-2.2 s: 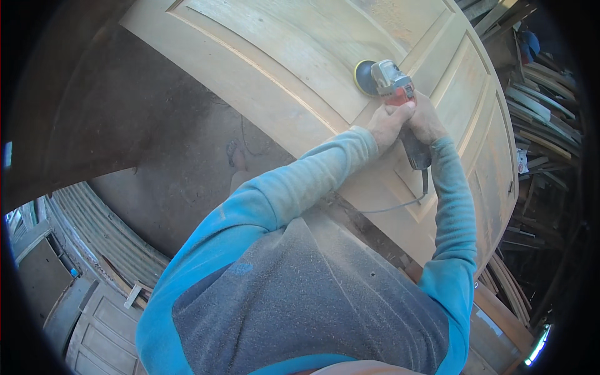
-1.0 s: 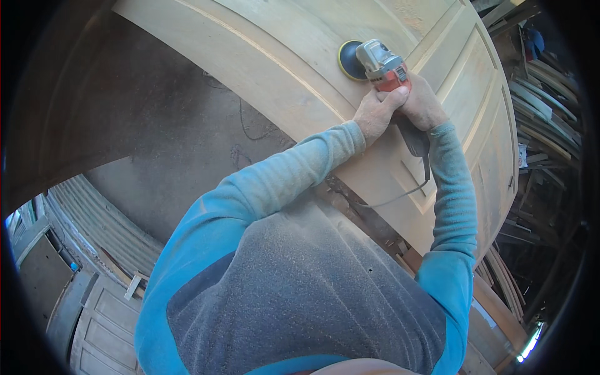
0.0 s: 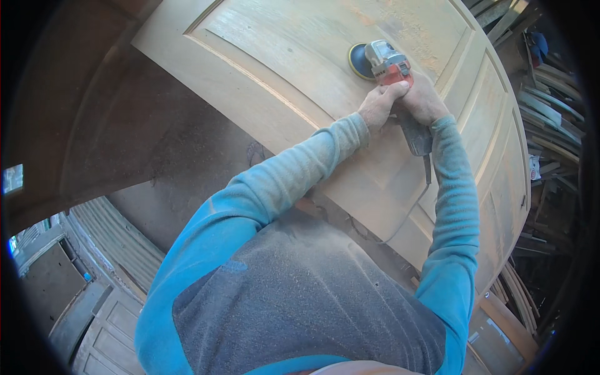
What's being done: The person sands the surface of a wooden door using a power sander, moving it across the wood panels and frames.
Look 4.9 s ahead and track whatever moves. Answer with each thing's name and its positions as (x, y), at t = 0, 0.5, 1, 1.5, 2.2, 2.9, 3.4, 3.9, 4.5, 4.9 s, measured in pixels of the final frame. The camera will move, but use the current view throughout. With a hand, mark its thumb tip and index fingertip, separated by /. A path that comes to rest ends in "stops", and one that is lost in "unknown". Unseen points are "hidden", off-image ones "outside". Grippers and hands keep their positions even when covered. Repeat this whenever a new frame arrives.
red and grey corded power sander: (395, 76) (330, 6) outside outside outside outside outside outside outside outside
left hand: (404, 84)/(410, 90) (336, 5)/(352, 21) outside (158, 9)/(151, 4) (151, 26)/(145, 21) (150, 24)/(144, 22) (149, 24)/(143, 23) (151, 24)/(146, 22) stops
right hand: (386, 88)/(389, 78) (322, 17)/(330, 17) outside outside outside outside outside outside outside outside

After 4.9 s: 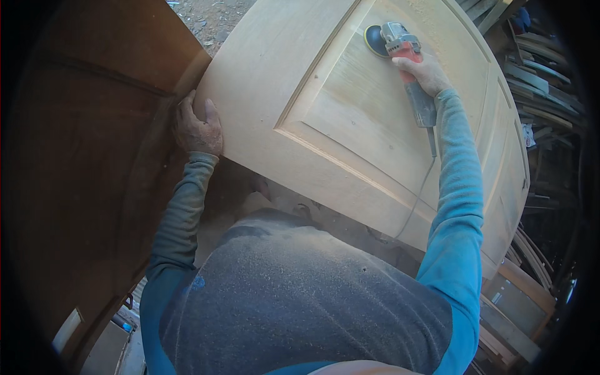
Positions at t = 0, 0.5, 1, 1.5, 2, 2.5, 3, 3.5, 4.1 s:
red and grey corded power sander: (407, 57) (399, 56) (413, 75) (459, 142) (439, 111) (450, 131) (443, 114) (409, 73) (409, 81)
left hand: (210, 102)/(195, 91) (214, 104)/(196, 91) (250, 90)/(232, 56) (261, 39)/(246, 19) (268, 42)/(254, 19) (264, 43)/(249, 20) (264, 43)/(250, 19) (268, 41)/(254, 19) (267, 43)/(255, 22)
right hand: (399, 58)/(404, 56) (386, 55)/(396, 58) (399, 69)/(410, 84) (456, 135)/(454, 143) (431, 102)/(431, 115) (445, 121)/(444, 130) (438, 106)/(440, 120) (396, 64)/(406, 85) (396, 71)/(405, 89)

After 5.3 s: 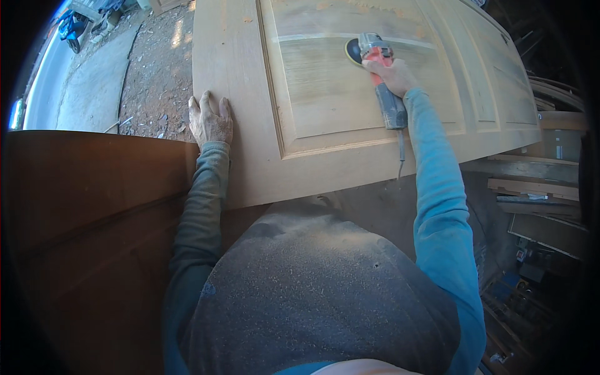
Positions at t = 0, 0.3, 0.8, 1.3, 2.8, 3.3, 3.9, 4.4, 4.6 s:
red and grey corded power sander: (380, 65) (377, 64) (335, 74) (452, 85) (453, 103) (344, 118) (451, 125) (461, 132) (410, 132)
left hand: (223, 100)/(204, 92) (223, 103)/(207, 95) (220, 104)/(206, 95) (213, 106)/(200, 97) (207, 105)/(194, 98) (216, 100)/(205, 91) stops
right hand: (365, 65)/(378, 74) (362, 64)/(372, 74) (320, 79)/(339, 81) (443, 79)/(446, 89) (444, 104)/(444, 111) (333, 124)/(350, 131) (442, 124)/(443, 126) (453, 131)/(452, 132) (400, 135)/(406, 133)

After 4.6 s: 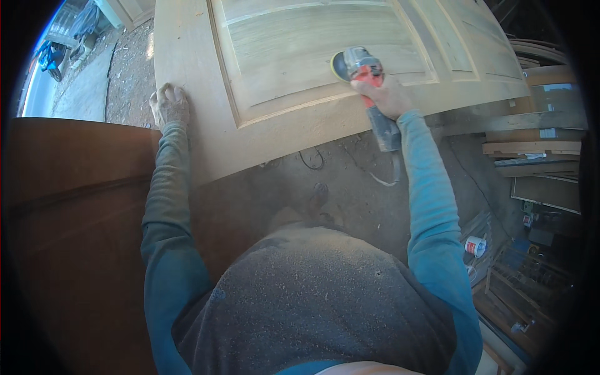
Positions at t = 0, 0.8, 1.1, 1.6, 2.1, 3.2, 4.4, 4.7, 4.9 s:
red and grey corded power sander: (367, 82) (416, 40) (343, 35) (325, 10) (350, 5) (368, 10) outside outside (286, 5)
left hand: (176, 90)/(165, 86) (172, 95)/(162, 91) (166, 99)/(158, 96) (173, 96)/(163, 93) (176, 94)/(166, 90) (287, 31)/(259, 15) (177, 111)/(156, 113) stops
right hand: (355, 85)/(365, 85) (403, 37)/(408, 45) (341, 37)/(353, 43) (314, 11)/(326, 19) (332, 2)/(343, 11) (360, 9)/(361, 11) (288, 5)/(294, 3) (286, 7)/(289, 3) (278, 9)/(283, 4)

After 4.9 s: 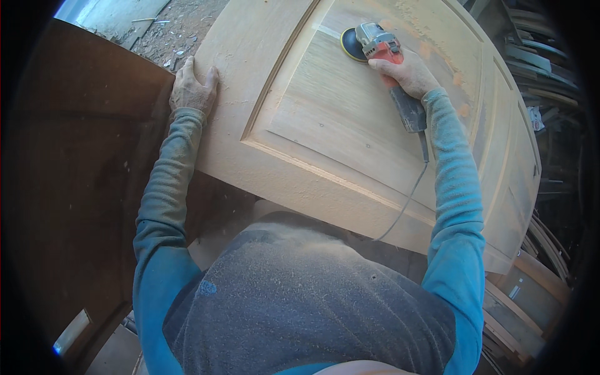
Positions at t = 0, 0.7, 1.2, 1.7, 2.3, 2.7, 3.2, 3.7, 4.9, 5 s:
red and grey corded power sander: (386, 58) (370, 28) (374, 49) (417, 72) (400, 67) (428, 77) (421, 85) (388, 49) (405, 94) (391, 88)
right hand: (375, 57)/(384, 53) (348, 37)/(363, 38) (361, 54)/(369, 48) (405, 71)/(411, 69) (393, 66)/(398, 61) (416, 84)/(419, 80) (412, 88)/(413, 81) (377, 47)/(384, 45) (395, 89)/(401, 100) (383, 87)/(390, 95)

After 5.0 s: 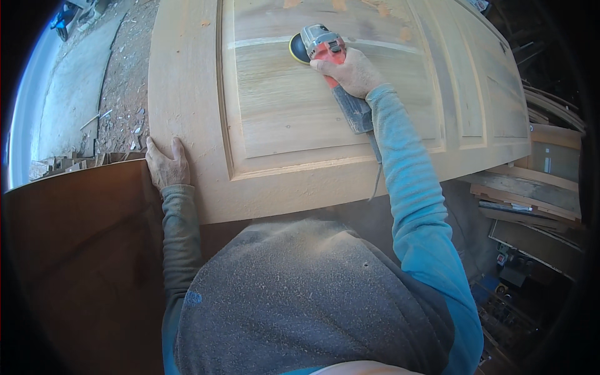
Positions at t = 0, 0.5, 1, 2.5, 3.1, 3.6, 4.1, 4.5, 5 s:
red and grey corded power sander: (330, 59) (384, 63) (400, 49) (426, 64) (274, 63) (295, 74) (354, 61) (352, 99) (389, 118)
left hand: (176, 138)/(147, 138) (173, 135)/(145, 137) (176, 134)/(147, 136) (173, 137)/(143, 138) (183, 137)/(149, 137) (185, 136)/(150, 135) (185, 134)/(149, 134) (180, 137)/(146, 137) (278, 72)/(250, 43)
right hand: (322, 63)/(333, 65) (371, 63)/(379, 70) (385, 44)/(395, 57) (417, 61)/(419, 66) (263, 72)/(284, 72) (277, 91)/(294, 86) (334, 74)/(342, 69) (340, 108)/(345, 95) (381, 125)/(383, 114)

